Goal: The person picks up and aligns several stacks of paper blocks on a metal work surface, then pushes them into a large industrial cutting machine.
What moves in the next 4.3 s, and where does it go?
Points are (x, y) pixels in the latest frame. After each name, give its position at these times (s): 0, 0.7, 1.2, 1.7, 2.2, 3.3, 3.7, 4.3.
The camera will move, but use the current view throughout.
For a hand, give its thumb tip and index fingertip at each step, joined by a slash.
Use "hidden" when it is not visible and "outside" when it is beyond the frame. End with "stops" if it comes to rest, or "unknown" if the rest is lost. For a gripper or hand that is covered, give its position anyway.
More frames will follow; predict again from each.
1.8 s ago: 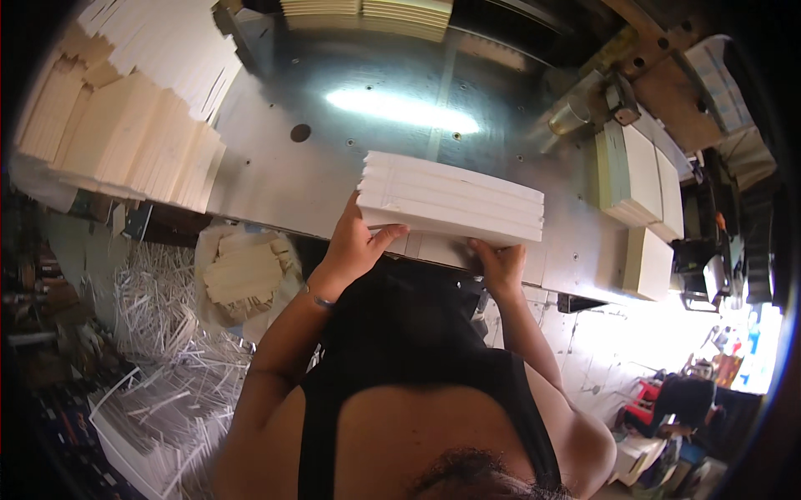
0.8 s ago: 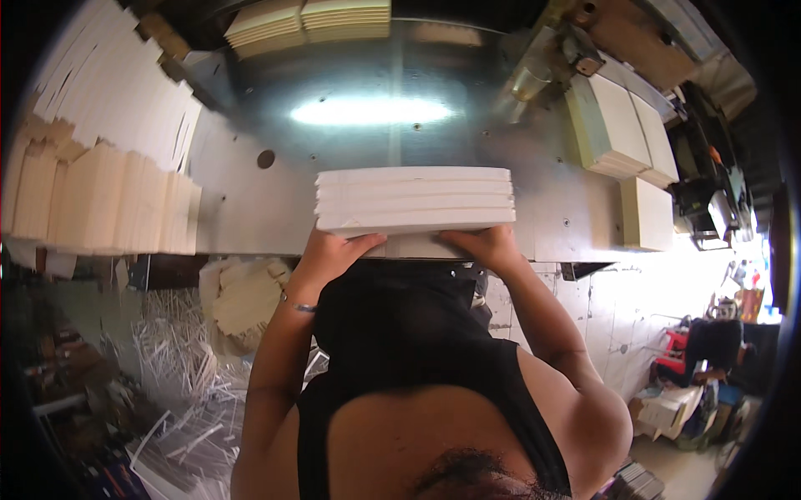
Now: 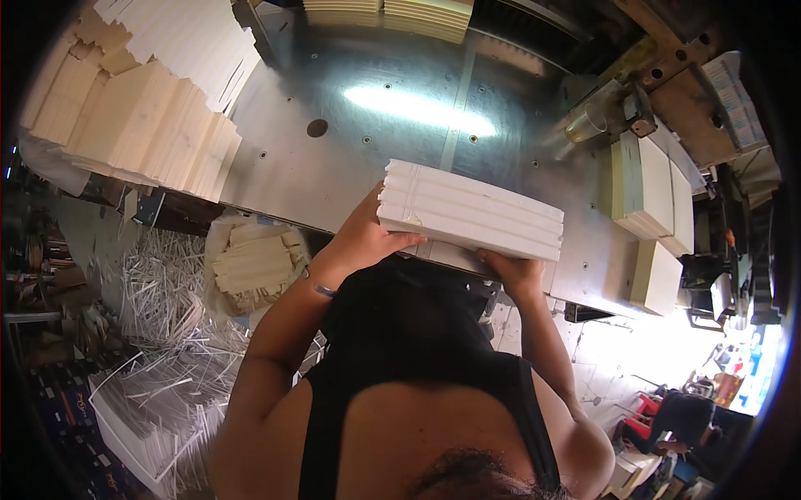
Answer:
stack of cream paper blocks: (472, 211) (468, 215) (472, 217) (471, 215) (485, 193) (488, 170) stops
left hand: (422, 240)/(423, 200) (422, 242)/(423, 203) (421, 243)/(424, 205) (400, 235)/(390, 191) (414, 216)/(400, 166) (448, 169)/(406, 134) (473, 145)/(474, 99) (484, 166)/(493, 133)
right hand: (481, 250)/(498, 225) (482, 250)/(495, 229) (483, 252)/(496, 232) (483, 253)/(497, 229) (498, 239)/(517, 212) (520, 197)/(530, 168) (520, 197)/(523, 176) (520, 198)/(523, 177)

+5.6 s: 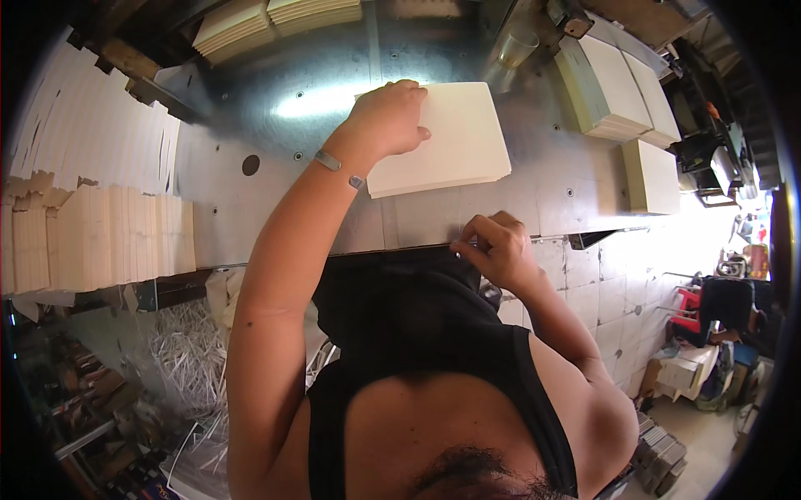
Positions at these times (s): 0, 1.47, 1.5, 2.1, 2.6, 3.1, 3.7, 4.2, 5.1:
stack of cream paper blocks: (437, 140) (425, 61) (421, 56) outside stops
left hand: (422, 134)/(417, 96) (422, 60)/(417, 29) (423, 56)/(416, 24) (419, 63)/(413, 35) (424, 68)/(418, 41) (425, 10)/(409, 4) outside outside outside
right hand: (459, 250)/(469, 242) (431, 109)/(421, 74) (434, 104)/(425, 71) (433, 15)/outside (431, 0)/outside (427, 1)/outside outside outside (449, 1)/outside

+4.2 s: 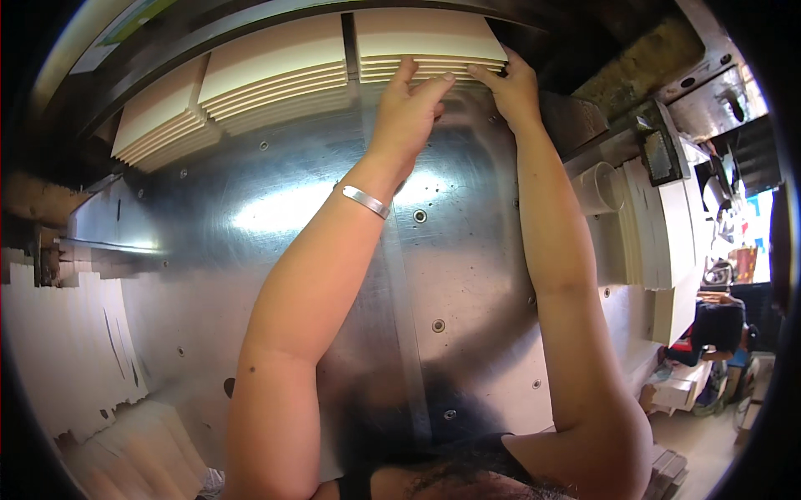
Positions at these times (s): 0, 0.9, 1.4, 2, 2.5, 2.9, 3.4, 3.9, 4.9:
left hand: (454, 77)/(414, 65) (435, 84)/(402, 61) (433, 83)/(404, 60) (419, 81)/(400, 61) (417, 73)/(388, 59) (323, 64)/(274, 83) (309, 67)/(268, 86) (317, 59)/(268, 83) (310, 57)/(269, 85)
right hand: (470, 66)/(493, 44) (480, 77)/(495, 64) (438, 72)/(449, 59) (426, 75)/(437, 60) (422, 78)/(442, 60) (410, 76)/(437, 58) (415, 75)/(446, 62) (410, 80)/(443, 56) (402, 87)/(444, 55)

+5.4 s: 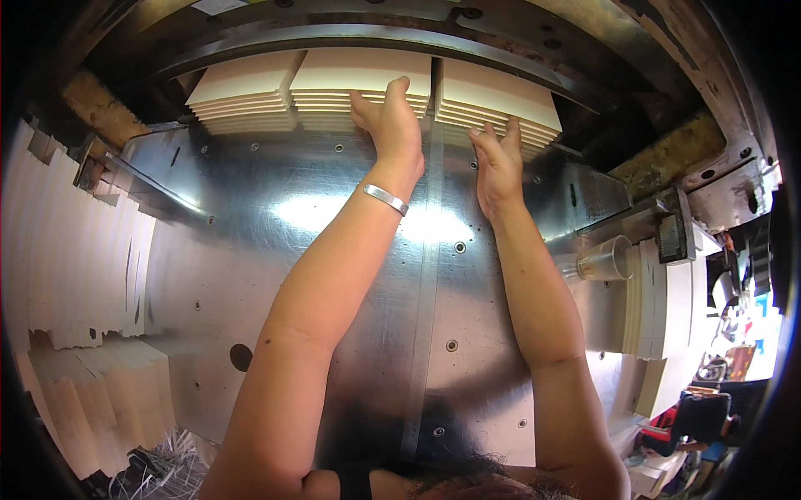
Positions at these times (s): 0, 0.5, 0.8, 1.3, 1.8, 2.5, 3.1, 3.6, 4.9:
stack of cream paper blocks: (497, 102) (498, 108) (497, 114) (496, 119) stops
left hand: (406, 81)/(356, 95) (406, 81)/(355, 95) (405, 80)/(355, 94) (407, 79)/(354, 97) (410, 79)/(353, 97) (408, 78)/(355, 95) (409, 78)/(357, 95) (393, 82)/(353, 95) (210, 92)/(224, 98)

